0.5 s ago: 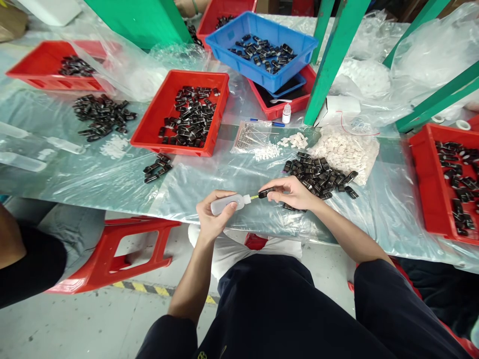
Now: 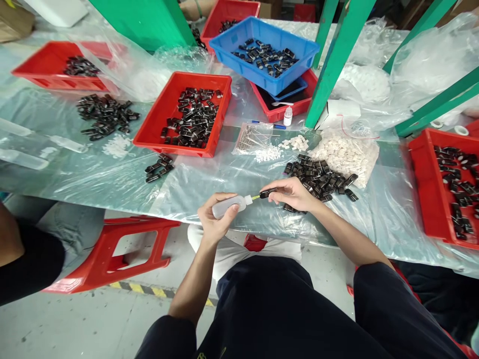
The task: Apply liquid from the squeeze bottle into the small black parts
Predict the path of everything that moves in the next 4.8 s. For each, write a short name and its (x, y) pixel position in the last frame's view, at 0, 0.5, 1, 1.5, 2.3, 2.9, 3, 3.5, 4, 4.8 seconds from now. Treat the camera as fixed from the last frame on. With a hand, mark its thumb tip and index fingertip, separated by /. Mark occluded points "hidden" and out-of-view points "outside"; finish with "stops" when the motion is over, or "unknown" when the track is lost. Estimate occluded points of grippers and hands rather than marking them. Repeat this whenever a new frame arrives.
translucent squeeze bottle with yellow nozzle: (230, 205) (229, 206) (228, 204) (227, 205) (227, 205) (226, 205) (227, 205) (227, 202) (232, 192) (234, 189)
small black plastic part: (266, 193) (266, 193) (264, 189) (263, 190) (264, 191) (264, 192) (264, 192) (265, 189) (268, 180) (275, 171)
left hand: (239, 203)/(235, 198) (239, 203)/(235, 198) (238, 202)/(233, 195) (237, 203)/(232, 196) (236, 202)/(233, 196) (236, 204)/(233, 198) (236, 205)/(233, 198) (238, 206)/(233, 195) (239, 198)/(229, 186) (269, 192)/(271, 193)
right hand: (266, 196)/(259, 194) (266, 196)/(258, 193) (269, 189)/(257, 188) (267, 193)/(259, 188) (269, 193)/(259, 189) (269, 193)/(260, 190) (268, 194)/(259, 190) (269, 192)/(261, 187) (268, 185)/(268, 179) (273, 177)/(276, 171)

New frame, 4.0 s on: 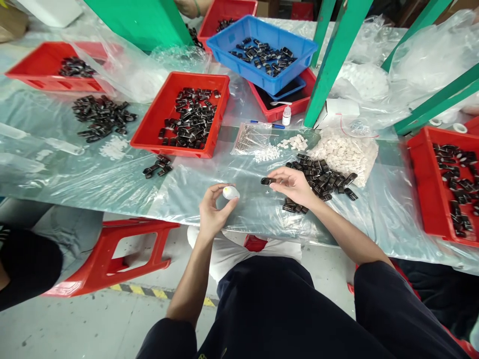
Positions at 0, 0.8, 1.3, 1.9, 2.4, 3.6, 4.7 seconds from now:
small black plastic part: (267, 181) (275, 172) (270, 182) (269, 185) (267, 199) (149, 182) (149, 182)
left hand: (238, 199)/(228, 187) (268, 193)/(271, 193) (258, 185)/(258, 184) (263, 186)/(260, 186) (263, 206)/(263, 201) (207, 187)/(206, 186) (217, 188)/(218, 187)
right hand: (267, 186)/(267, 179) (272, 177)/(275, 171) (268, 187)/(269, 181) (269, 189)/(267, 185) (271, 204)/(268, 200) (278, 172)/(273, 168) (268, 187)/(278, 197)

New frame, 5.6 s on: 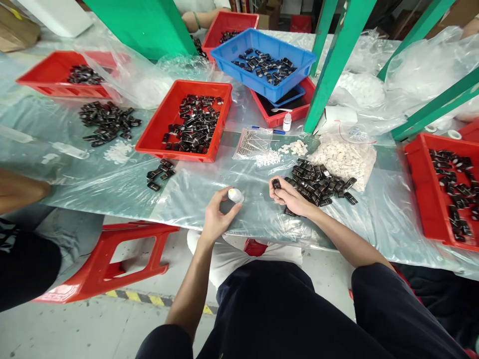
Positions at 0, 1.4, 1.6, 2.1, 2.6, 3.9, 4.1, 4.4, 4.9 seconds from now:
translucent squeeze bottle with yellow nozzle: (235, 195) (228, 201) (228, 200) (225, 202) (228, 206) (230, 208) (230, 209) (230, 210) (229, 206)
small black plastic part: (276, 184) (266, 188) (265, 188) (263, 196) (263, 199) (266, 199) (266, 200) (266, 202) (264, 197)
left hand: (239, 202)/(233, 189) (227, 197)/(231, 193) (227, 196)/(231, 193) (225, 198)/(229, 196) (230, 201)/(232, 199) (232, 204)/(234, 199) (233, 204)/(234, 199) (234, 206)/(235, 202) (227, 202)/(232, 197)
right hand: (272, 192)/(272, 191) (266, 193)/(256, 189) (266, 193)/(256, 190) (265, 199)/(257, 200) (266, 202)/(259, 205) (268, 202)/(259, 204) (269, 202)/(259, 204) (268, 203)/(260, 206) (267, 200)/(258, 201)

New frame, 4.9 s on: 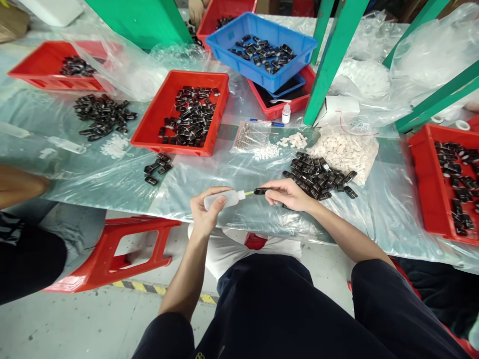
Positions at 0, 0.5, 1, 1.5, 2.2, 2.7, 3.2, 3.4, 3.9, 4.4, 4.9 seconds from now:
translucent squeeze bottle with yellow nozzle: (222, 199) (226, 197) (224, 199) (224, 200) (224, 201) (222, 203) (220, 198) (219, 193) (229, 194) stops
small black plastic part: (260, 190) (261, 184) (260, 185) (261, 187) (260, 187) (260, 190) (261, 186) (262, 184) (264, 182) (273, 171) (272, 171)
left hand: (222, 196)/(229, 191) (230, 194)/(232, 189) (225, 196)/(230, 189) (223, 199)/(229, 191) (224, 198)/(230, 191) (227, 198)/(230, 193) (217, 196)/(228, 192) (213, 198)/(225, 189) (241, 197)/(234, 186) (259, 195)/(263, 188) (256, 190)/(260, 189)
right hand: (264, 194)/(254, 195) (265, 185)/(253, 185) (265, 188)/(256, 181) (265, 189)/(258, 184) (266, 189)/(258, 185) (266, 190)/(257, 188) (266, 188)/(259, 184) (266, 187)/(261, 183) (267, 185)/(261, 180) (276, 172)/(269, 170) (276, 173)/(269, 173)

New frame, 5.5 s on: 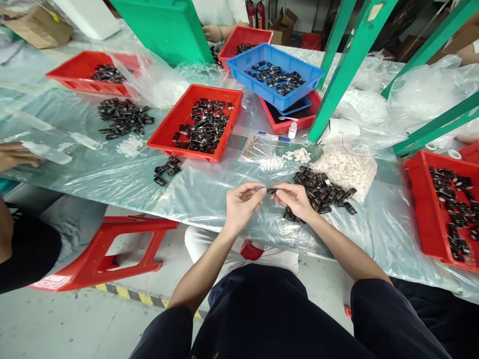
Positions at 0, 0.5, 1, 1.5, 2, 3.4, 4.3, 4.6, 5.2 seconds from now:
small black plastic part: (272, 190) (271, 193) (273, 199) (272, 198) (271, 199) (273, 194) (275, 193) (276, 191) (206, 194)
left hand: (267, 189)/(264, 188) (271, 196)/(266, 194) (270, 203)/(267, 203) (268, 201)/(269, 196) (265, 201)/(269, 199) (205, 198)/(248, 189) (270, 212)/(268, 190) (271, 212)/(271, 191) (206, 196)/(187, 185)
right hand: (275, 191)/(267, 192) (275, 193)/(267, 194) (275, 197)/(268, 200) (276, 196)/(268, 199) (275, 197)/(267, 200) (276, 193)/(269, 194) (278, 191)/(271, 197) (279, 190)/(271, 196) (280, 196)/(280, 201)

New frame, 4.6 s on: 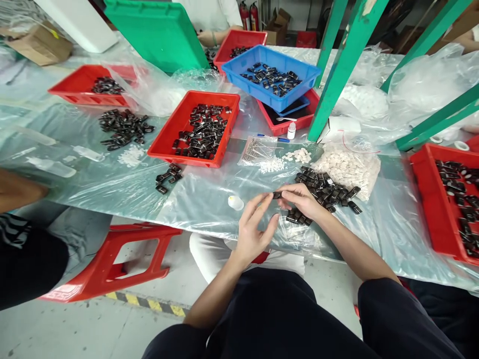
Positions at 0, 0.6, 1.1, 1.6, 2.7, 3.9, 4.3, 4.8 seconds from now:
small black plastic part: (278, 194) (208, 202) (159, 201) hidden hidden hidden hidden hidden
small black plastic part: hidden hidden hidden (295, 208) (288, 196) (283, 204) (283, 204) (285, 193)
left hand: (274, 216)/(273, 195) (208, 203)/(189, 193) (164, 195)/(155, 191) (166, 193)/(163, 190) (192, 186)/(191, 183) (197, 186)/(197, 184) (197, 186)/(199, 184) (203, 191)/(205, 188)
right hand: (280, 194)/(273, 200) (282, 199)/(283, 204) (301, 213)/(295, 208) (294, 210)/(298, 209) (280, 195)/(276, 196) (279, 203)/(283, 207) (273, 204)/(286, 211) (280, 200)/(279, 196)

